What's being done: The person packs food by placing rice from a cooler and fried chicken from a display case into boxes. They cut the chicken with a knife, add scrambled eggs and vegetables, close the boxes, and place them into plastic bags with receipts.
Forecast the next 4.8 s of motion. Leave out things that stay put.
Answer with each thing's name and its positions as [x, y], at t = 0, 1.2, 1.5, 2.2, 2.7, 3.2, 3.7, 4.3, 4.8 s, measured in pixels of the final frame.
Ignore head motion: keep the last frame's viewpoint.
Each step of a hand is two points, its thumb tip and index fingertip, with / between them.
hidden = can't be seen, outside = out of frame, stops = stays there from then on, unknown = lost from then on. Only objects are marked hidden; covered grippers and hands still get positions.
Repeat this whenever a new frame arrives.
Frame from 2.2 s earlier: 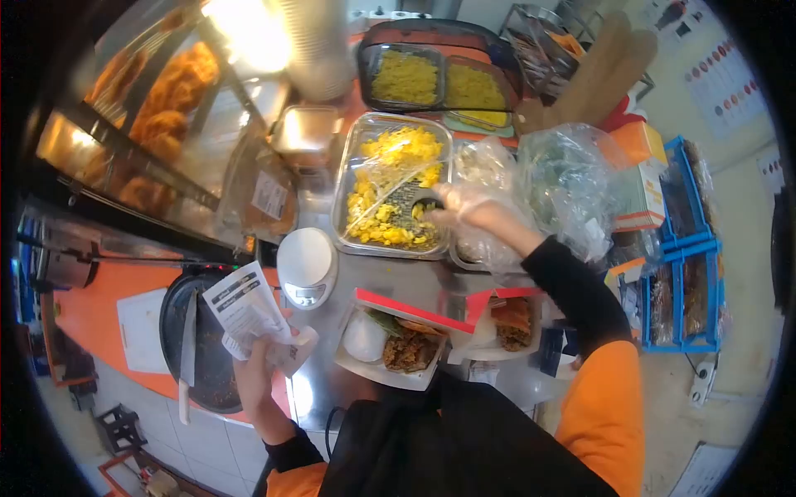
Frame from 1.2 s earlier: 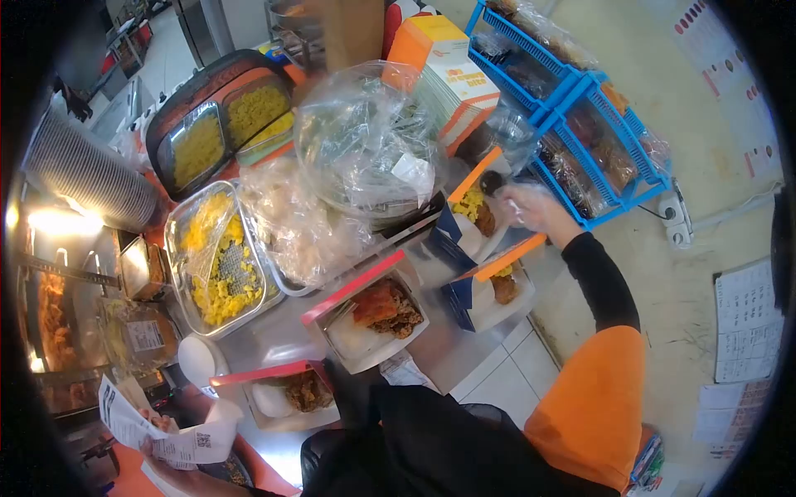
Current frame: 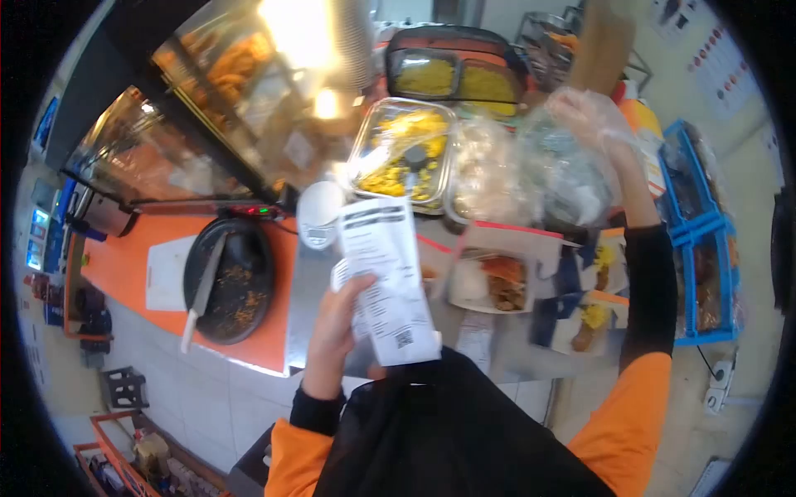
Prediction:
white order receipt: [388, 281] [442, 393] [445, 381] [535, 340] [545, 340] [579, 342] [654, 304] [651, 268] [621, 239]
white order receipt: hidden [494, 422] [492, 414] [508, 361] [518, 319] [554, 309] [631, 276] [633, 242] [600, 227]
handful of green vegetables: hidden hidden [651, 176] [651, 310] [614, 308] [579, 304] stops
left hand: [369, 279]/[377, 263] [464, 418]/[437, 397] [467, 405]/[440, 384] [534, 351]/[521, 337] [544, 348]/[537, 328] [572, 356]/[571, 329] [636, 322]/[636, 291] [645, 285]/[638, 260] [620, 264]/[606, 236]
right hand: [558, 113]/[556, 106] [570, 151]/[569, 141] [648, 181]/[652, 173] [646, 309]/[650, 301] [584, 311]/[584, 303] [595, 348]/[594, 336] [665, 307]/[662, 297] [673, 266]/[667, 266] [686, 204]/[685, 202]

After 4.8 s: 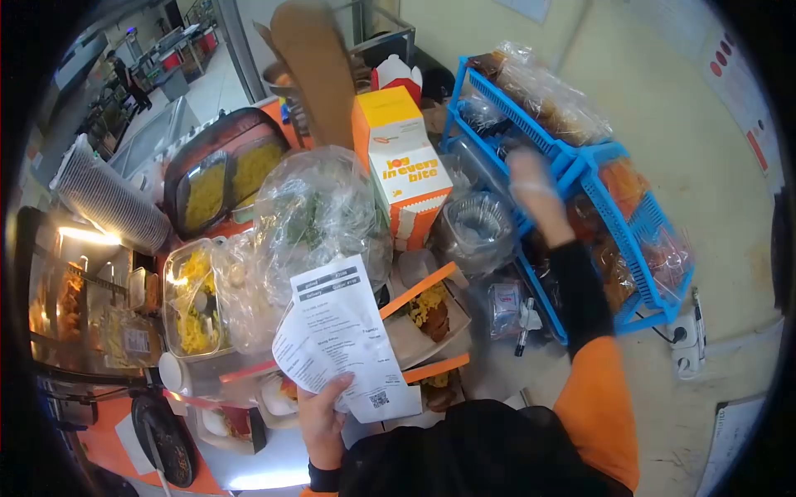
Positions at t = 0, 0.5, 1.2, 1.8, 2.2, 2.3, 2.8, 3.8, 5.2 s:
white order receipt: [354, 337] [363, 335] [341, 378] [351, 403] [355, 383] [352, 383] [316, 377] [372, 474] [494, 369]
white order receipt: [298, 352] [312, 343] [294, 398] [300, 417] [301, 401] [293, 398] [276, 401] [334, 476] hidden
dark sauce packet: hidden hidden [473, 319] [435, 321] stops
brown sauce packet: hidden hidden hidden hidden hidden hidden [485, 70] [430, 407] [423, 402]
left hand: [349, 380]/[327, 346] [358, 368]/[346, 335] [341, 411]/[320, 381] [350, 429]/[329, 403] [356, 420]/[329, 392] [350, 420]/[320, 389] [324, 414]/[289, 388] [364, 483]/[351, 467] [470, 337]/[465, 324]
right hand: [516, 169]/[515, 167] [517, 161]/[515, 159] [483, 327]/[481, 320] [456, 324]/[452, 315] [502, 267]/[497, 250] [567, 162]/[560, 144] [492, 52]/[494, 50] [421, 448]/[419, 438] [495, 343]/[494, 342]

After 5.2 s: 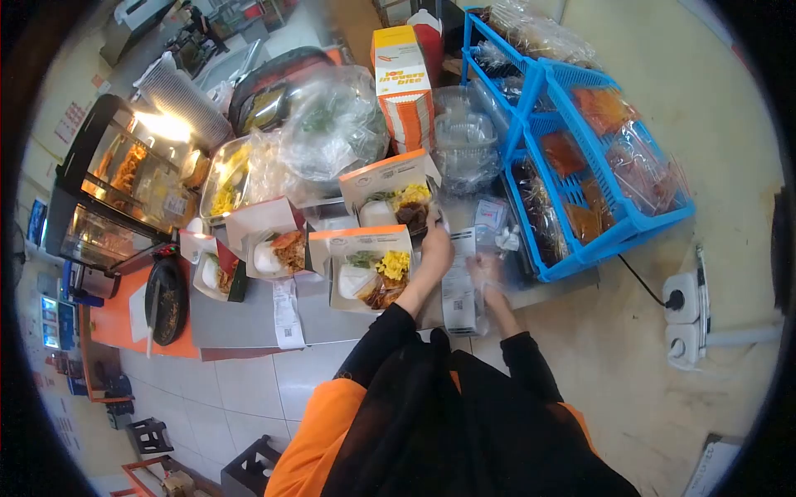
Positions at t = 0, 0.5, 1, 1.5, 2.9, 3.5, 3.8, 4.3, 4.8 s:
white order receipt: hidden [357, 314] [346, 334] [349, 329] [349, 329] [349, 329] [349, 329] hidden hidden
crumpled long receipt: [287, 312] [287, 312] [287, 312] [287, 312] [287, 312] [285, 313] [280, 334] [293, 294] [314, 347]
red meal box with rice, chicken and orange sauce: [216, 270] [216, 270] [216, 270] [216, 270] [216, 270] [214, 269] [213, 269] [202, 329] [269, 465]
red meal box with rice, chicken and red sauce: [275, 245] [275, 245] [275, 245] [275, 245] [275, 245] [275, 245] [275, 245] [271, 261] [269, 307]
orange meal box with rice, egg and chicken: [394, 199] [390, 197] [390, 197] [393, 193] [382, 187] stops
left hand: [445, 242]/[443, 229] [364, 342]/[345, 308] [346, 350]/[319, 321] [436, 238]/[433, 226] [156, 412]/[150, 420] [205, 272]/[201, 265] [203, 271]/[208, 271] [208, 358]/[210, 348] [277, 485]/[275, 469]
right hand: [467, 256]/[469, 258] [406, 286]/[406, 273] [373, 298]/[374, 292] [439, 289]/[440, 269] [317, 375]/[305, 371] [286, 305]/[285, 300] [275, 296]/[279, 298] [289, 282]/[275, 289] [303, 342]/[296, 345]

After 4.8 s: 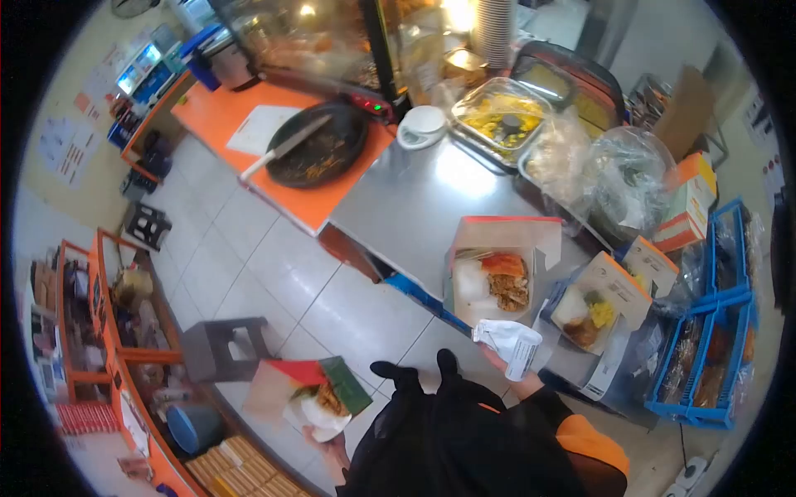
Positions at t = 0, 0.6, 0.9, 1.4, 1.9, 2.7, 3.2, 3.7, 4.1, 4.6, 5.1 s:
crumpled long receipt: [509, 343] [261, 470] outside outside outside stops
red meal box with rice, chicken and orange sauce: [311, 398] outside outside outside stops
red meal box with rice, chicken and red sauce: [498, 273] [228, 478] outside outside outside outside outside outside outside outside outside
ballpoint pen: hidden hidden hidden outside outside outside [193, 494] outside [189, 494] stops
left hand: [306, 424]/[311, 403] outside outside outside outside outside outside unknown
right hand: [502, 330]/[490, 326] [264, 486]/[259, 485] outside outside outside outside [189, 496]/outside outside outside outside outside

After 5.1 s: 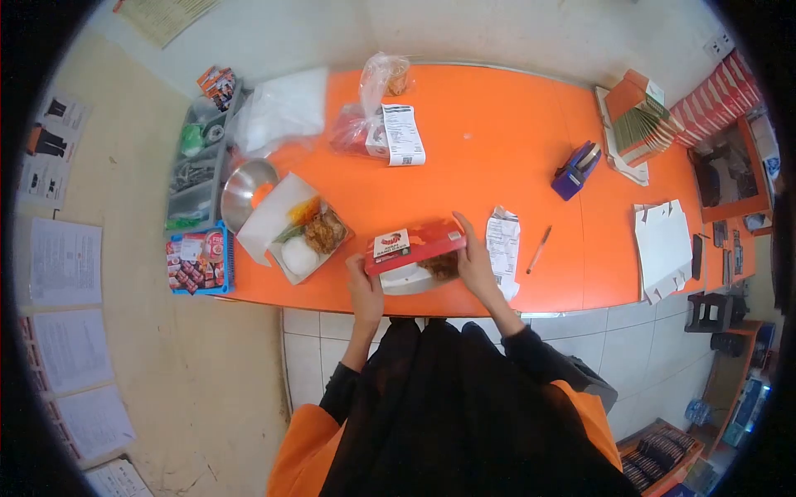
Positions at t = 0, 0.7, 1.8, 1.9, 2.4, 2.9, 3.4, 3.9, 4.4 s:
red meal box with rice, chicken and orange sauce: [298, 231] [298, 231] [310, 247] [305, 234] [298, 219] [303, 218] [303, 225] [315, 234] [313, 230]
red meal box with rice, chicken and red sauce: [417, 255] [420, 236] [414, 229] stops
left hand: [375, 271]/[362, 251] [371, 265]/[364, 243] [287, 276]/[278, 254] [277, 259]/[274, 241] [257, 226]/[250, 203] [258, 223]/[254, 204] [277, 246]/[264, 225] [294, 269]/[290, 247] [293, 260]/[289, 239]
right hand: [457, 244]/[457, 221] [447, 258]/[451, 242] [336, 262]/[335, 232] [332, 237]/[331, 212] [338, 184]/[333, 166] [341, 181]/[342, 170] [333, 216]/[330, 190] [345, 246]/[341, 227] [278, 132]/[279, 127]

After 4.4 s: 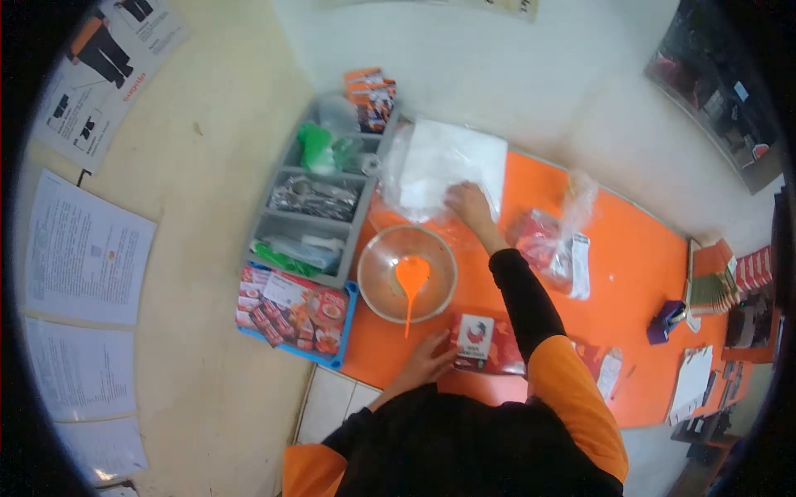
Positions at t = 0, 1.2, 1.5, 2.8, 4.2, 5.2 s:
clear plastic bag: [445, 199] [579, 469] outside outside hidden outside
left hand: [449, 364]/[459, 348] [576, 491]/[586, 481] outside outside unknown
right hand: [451, 202]/[452, 195] [567, 477]/[572, 461] outside outside unknown

